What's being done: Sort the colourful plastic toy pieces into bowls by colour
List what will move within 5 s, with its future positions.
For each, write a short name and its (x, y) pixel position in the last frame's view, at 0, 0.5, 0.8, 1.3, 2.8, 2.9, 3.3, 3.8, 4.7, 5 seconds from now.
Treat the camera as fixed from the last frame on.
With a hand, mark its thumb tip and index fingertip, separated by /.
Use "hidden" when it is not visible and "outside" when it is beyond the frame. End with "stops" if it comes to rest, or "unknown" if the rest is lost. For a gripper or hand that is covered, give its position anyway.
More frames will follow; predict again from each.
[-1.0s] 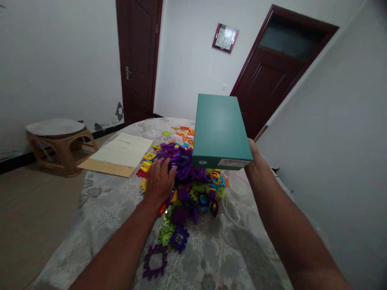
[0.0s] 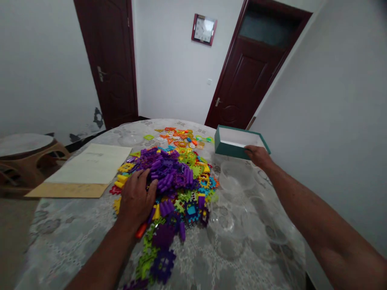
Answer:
teal cardboard box: (239, 143) (238, 147) (238, 147) (239, 155) (239, 159) (238, 159) (237, 159) (240, 159) (244, 161) (244, 161)
left hand: (157, 181)/(153, 170) (156, 182)/(153, 171) (155, 182)/(152, 170) (155, 183)/(150, 171) (156, 182)/(152, 171) (155, 182)/(152, 171) (157, 181)/(153, 170) (157, 181)/(153, 170) (155, 177)/(152, 167) (155, 244)/(155, 209)
right hand: (246, 151)/(244, 150) (245, 155)/(242, 154) (245, 154)/(242, 153) (245, 160)/(242, 160) (247, 166)/(243, 165) (247, 166)/(244, 165) (249, 165)/(248, 163) unknown

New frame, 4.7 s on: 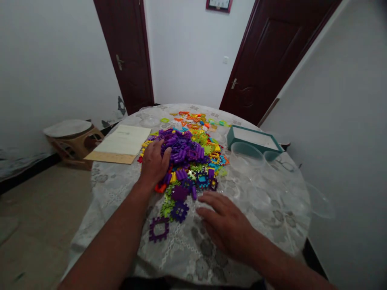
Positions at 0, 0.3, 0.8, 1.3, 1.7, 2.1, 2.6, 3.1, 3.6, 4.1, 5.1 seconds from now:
pile of colourful toy pieces: (184, 161) (184, 161) (180, 158) (182, 156) (182, 156) (184, 156) (183, 154) (188, 155) (189, 159) (192, 156) (195, 155)
left hand: (169, 148)/(166, 141) (170, 193)/(169, 170) (177, 219)/(181, 196) (184, 197)/(187, 179) (191, 174)/(193, 160) (185, 157)/(181, 151) (198, 148)/(192, 145) (189, 157)/(188, 150) (172, 207)/(163, 176) (173, 187)/(169, 168) (184, 177)/(174, 163)
right hand: (210, 218)/(195, 208) (221, 199)/(211, 193) (226, 189)/(218, 181) (211, 203)/(201, 198) (189, 200)/(182, 189) (189, 201)/(183, 189) (188, 204)/(182, 190) (191, 202)/(186, 192) (192, 206)/(184, 202) (191, 202)/(186, 201) (187, 201)/(181, 192)

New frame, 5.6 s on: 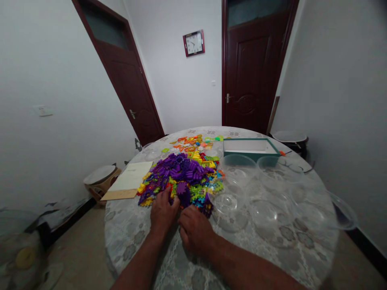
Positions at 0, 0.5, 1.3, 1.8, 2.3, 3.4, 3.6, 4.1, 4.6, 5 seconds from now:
pile of colourful toy pieces: (180, 179) (184, 175) (180, 177) (158, 176) stops
lime green toy piece: hidden hidden hidden hidden (174, 183) (261, 162) (264, 167) (270, 181) stops
lime green square frame piece: hidden hidden hidden hidden hidden (184, 190) (186, 191) (181, 198) (185, 195) (188, 191)
small purple gear ring: hidden hidden hidden hidden hidden hidden hidden hidden (202, 184) (221, 166)
orange tube block: hidden hidden hidden hidden (176, 179) (188, 195) (190, 196) (183, 205) (185, 204) (187, 199)
left hand: (175, 197)/(170, 188) (173, 199)/(171, 188) (173, 199)/(175, 191) (160, 191)/(157, 186) (170, 173)/(172, 168) (187, 185)/(188, 175) (188, 187)/(190, 175) (183, 194)/(191, 182) (186, 190)/(196, 179) (191, 185)/(194, 180)
right hand: (182, 230)/(179, 229) (176, 238)/(173, 233) (180, 229)/(176, 229) (182, 223)/(175, 222) (187, 222)/(175, 213) (264, 163)/(262, 159) (271, 163)/(269, 156) (203, 185)/(197, 175) (207, 185)/(204, 183) (227, 171)/(227, 168)

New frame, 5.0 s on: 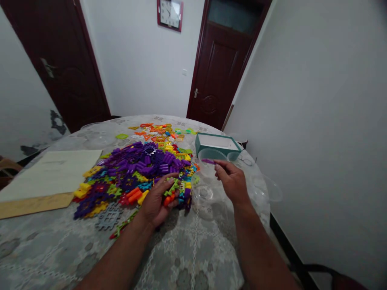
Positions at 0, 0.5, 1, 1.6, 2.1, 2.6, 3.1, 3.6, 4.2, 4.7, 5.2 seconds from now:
lime green square frame piece: (172, 188) (173, 188) (176, 186) (174, 186) (185, 192) (211, 180) (256, 177) (262, 177) (258, 180) (248, 164) (243, 168)
small purple gear ring: (209, 161) (250, 162) (232, 150) (226, 150) hidden hidden hidden hidden hidden (257, 163) (232, 174)
orange tube block: (170, 199) (171, 200) (172, 198) (173, 197) (174, 201) (175, 202) (173, 199) (175, 192) (179, 194) (176, 196) (178, 199)
left hand: (176, 182)/(177, 176) (172, 181)/(177, 179) (177, 184)/(177, 176) (178, 183)/(177, 175) (187, 186)/(183, 179) (187, 185)/(182, 179) (183, 185)/(182, 176) (179, 188)/(177, 171) (184, 190)/(179, 171) (184, 190)/(181, 173) (185, 194)/(185, 177)
right hand: (217, 166)/(213, 163) (255, 167)/(253, 163) (232, 153)/(229, 150) (228, 154)/(222, 153) (192, 192)/(185, 186) (221, 186)/(217, 178) (264, 182)/(263, 173) (270, 182)/(269, 174) (265, 185)/(263, 177) (255, 168)/(252, 162) (232, 170)/(228, 165)

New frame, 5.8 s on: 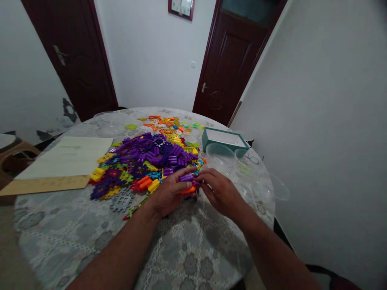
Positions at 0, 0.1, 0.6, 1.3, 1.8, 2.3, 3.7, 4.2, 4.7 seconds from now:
small purple gear ring: (196, 183) (203, 170) (221, 140) (218, 164) (218, 161) (217, 158) hidden hidden hidden
orange tube block: (188, 190) (187, 188) (186, 183) (189, 184) (183, 184) (183, 186) (222, 155) (221, 160) (220, 164)
purple tube block: (187, 178) (183, 176) (182, 173) (181, 173) (180, 173) (179, 174) (178, 171) (182, 174) (191, 180)
left hand: (195, 185)/(197, 170) (194, 184)/(195, 170) (184, 177)/(188, 167) (188, 179)/(191, 165) (184, 180)/(185, 164) (185, 180)/(184, 164) (178, 183)/(180, 161) (184, 183)/(185, 162) (189, 186)/(191, 164)
right hand: (203, 184)/(195, 182) (208, 172)/(203, 171) (224, 136)/(222, 133) (188, 190)/(184, 187) (211, 150)/(212, 145) (210, 145)/(211, 141) (223, 159)/(223, 157) (206, 161)/(202, 158) (191, 186)/(182, 182)

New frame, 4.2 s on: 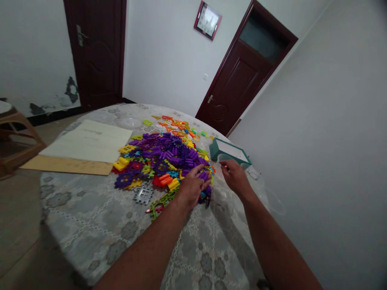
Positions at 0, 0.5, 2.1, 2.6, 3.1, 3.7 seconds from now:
pile of colourful toy pieces: (164, 162) (164, 162) (180, 167) (172, 168) stops
purple tube block: (203, 176) (212, 183) hidden hidden hidden hidden
left hand: (206, 184)/(205, 166) (212, 188)/(210, 169) (156, 164)/(154, 152) (145, 171)/(131, 155) (149, 182)/(134, 165) (144, 177)/(138, 166)
right hand: (222, 168)/(218, 164) (211, 188)/(204, 183) (190, 222)/(180, 219) (183, 230)/(174, 230) (181, 231)/(172, 231) (184, 222)/(177, 222)

